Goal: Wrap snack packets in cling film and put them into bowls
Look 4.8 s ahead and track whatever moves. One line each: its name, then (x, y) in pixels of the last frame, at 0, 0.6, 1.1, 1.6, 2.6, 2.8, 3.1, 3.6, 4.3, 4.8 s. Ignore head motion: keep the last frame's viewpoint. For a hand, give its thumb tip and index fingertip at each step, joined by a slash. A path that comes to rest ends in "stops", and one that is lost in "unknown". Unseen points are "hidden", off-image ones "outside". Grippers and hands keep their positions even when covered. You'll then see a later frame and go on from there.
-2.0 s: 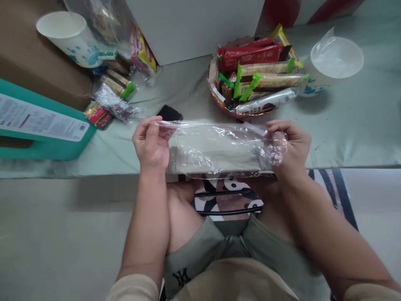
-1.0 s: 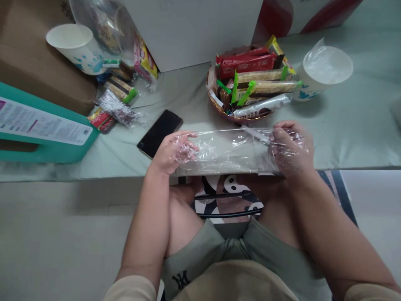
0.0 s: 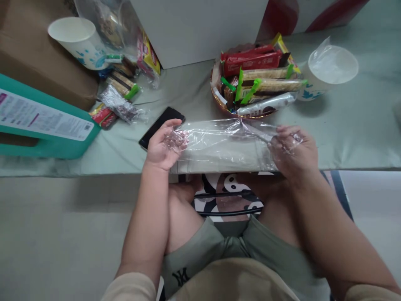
clear cling film sheet: (229, 142) (228, 149) (215, 173) (214, 157) (209, 156) (225, 143) (229, 144) (219, 158) (234, 112) (227, 161)
left hand: (175, 125)/(179, 122) (188, 140)/(183, 115) (173, 153)/(182, 141) (159, 127)/(163, 122) (162, 137)/(160, 123) (178, 139)/(172, 127) (181, 135)/(174, 124) (184, 131)/(175, 123) (220, 141)/(218, 137) (210, 139)/(207, 142)
right hand: (274, 135)/(282, 138) (320, 139)/(319, 132) (260, 141)/(253, 136) (261, 150)/(263, 134) (241, 145)/(237, 140) (268, 128)/(265, 126) (271, 133)/(274, 134) unknown

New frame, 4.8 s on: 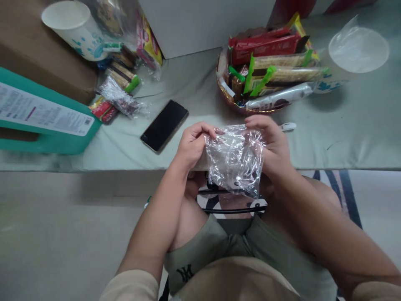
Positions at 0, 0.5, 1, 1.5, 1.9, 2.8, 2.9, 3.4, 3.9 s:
clear cling film sheet: (234, 159) (230, 153) (228, 158) (225, 146) (228, 140) (233, 145) (229, 142) (230, 151) (236, 140)
left hand: (215, 135)/(213, 138) (210, 131)/(214, 135) (213, 136)/(211, 131) (211, 124)/(204, 114) (222, 137)/(222, 128) (217, 130)/(211, 134) (206, 118)/(210, 134) (220, 143)/(223, 133) (237, 140)/(236, 130)
right hand: (242, 139)/(244, 138) (240, 138)/(247, 125) (243, 132)/(244, 137) (232, 144)/(235, 147) (235, 148)/(235, 148) (250, 138)/(252, 139) (251, 138)/(248, 142) (234, 159)/(236, 151) (239, 146)/(235, 139)

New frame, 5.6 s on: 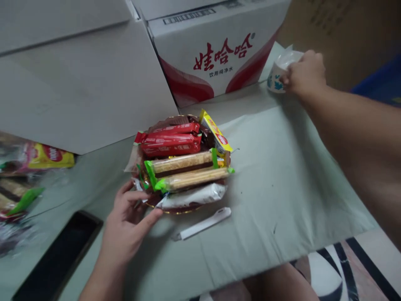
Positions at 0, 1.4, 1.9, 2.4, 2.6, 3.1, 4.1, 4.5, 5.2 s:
paper cup holding used film: (282, 72) (291, 27) (291, 27) hidden hidden hidden hidden hidden hidden
brown basket of snack bars: (182, 164) (309, 72) (300, 62) (289, 63) stops
clear plastic bowl: outside outside outside outside outside outside (97, 172) (165, 156) (165, 156)
empty paper cup with blue print: outside outside outside outside outside outside outside outside (82, 195)
left hand: (159, 212)/(146, 200) (288, 93)/(290, 92) (279, 103)/(281, 98) (258, 109)/(260, 105) (242, 128)/(239, 138) outside outside outside outside

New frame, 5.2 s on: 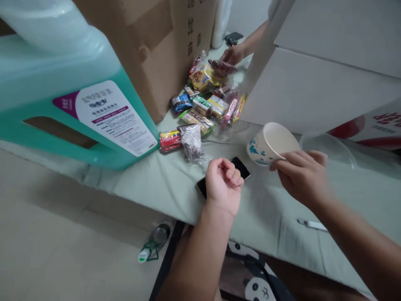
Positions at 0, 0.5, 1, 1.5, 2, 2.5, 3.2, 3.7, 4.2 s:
empty paper cup with blue print: (274, 145) (287, 152) stops
brown cocoa snack packets: (192, 142) (192, 142) (203, 160) (324, 203) (311, 199) (321, 200) (305, 180) (301, 172) (323, 181)
crinkled cling film wrapper: (193, 146) (193, 146) (204, 163) (323, 201) (311, 198) (321, 202) (309, 181) (305, 174) (326, 184)
white utility knife: (313, 224) (313, 224) (313, 224) (313, 224) (313, 224) (313, 224) (319, 220) (329, 208) (326, 207)
left hand: (223, 158)/(226, 168) (201, 150)/(219, 186) (205, 148)/(225, 186) (345, 218)/(325, 191) (338, 194)/(318, 180) (357, 220)/(355, 202) (330, 199)/(312, 172) (322, 194)/(309, 172) (335, 208)/(343, 193)
right hand: (281, 166)/(273, 172) (211, 166)/(200, 157) (205, 157)/(198, 151) (304, 211)/(314, 195) (331, 224)/(337, 196) (328, 216)/(322, 201) (341, 222)/(336, 211) (350, 225)/(338, 221) (350, 225)/(337, 233)

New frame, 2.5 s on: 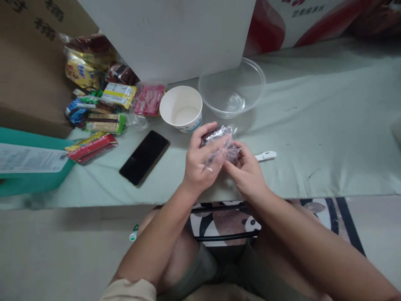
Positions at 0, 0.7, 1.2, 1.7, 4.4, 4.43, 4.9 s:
brown cocoa snack packets: (221, 145) (200, 133) (191, 126) (213, 127) (211, 157) stops
crinkled cling film wrapper: (221, 147) (203, 132) (195, 127) (217, 128) (208, 156) (207, 156) (204, 159)
white utility knife: (264, 156) (247, 159) (248, 146) (237, 147) (248, 147) stops
left hand: (225, 155)/(229, 136) (205, 144)/(187, 124) (198, 143)/(185, 125) (217, 150)/(217, 133) (189, 147)/(193, 152) (188, 147)/(192, 152) (179, 148)/(183, 150)
right hand: (219, 159)/(224, 145) (245, 158)/(242, 148) (242, 159)/(240, 158) (234, 160)/(234, 170) (216, 181)/(201, 171) (216, 181)/(201, 171) (236, 156)/(230, 159)

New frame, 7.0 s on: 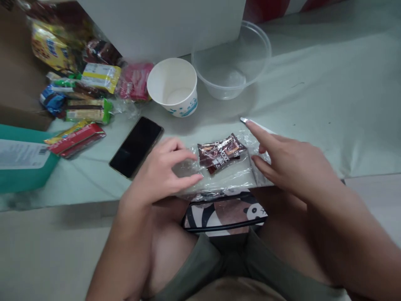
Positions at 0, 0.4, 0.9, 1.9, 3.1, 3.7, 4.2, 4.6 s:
brown cocoa snack packets: (221, 154) (221, 154) (221, 154) (238, 155) (228, 72) stops
crinkled cling film wrapper: (219, 168) (215, 165) (217, 149) (195, 157) (177, 183) (240, 157) (246, 141) (212, 150)
left hand: (199, 175)/(196, 165) (171, 143)/(177, 144) (152, 114)/(159, 132) (140, 118)/(149, 130) (56, 162)/(130, 173) (187, 147)/(181, 140) (199, 147)/(191, 144) (170, 125)/(161, 124)
right hand: (256, 155)/(247, 125) (257, 128)/(254, 128) (259, 107)/(270, 72) (231, 166)/(234, 153) (196, 169)/(207, 114) (287, 102)/(287, 99) (285, 115)/(295, 80) (243, 138)/(253, 138)

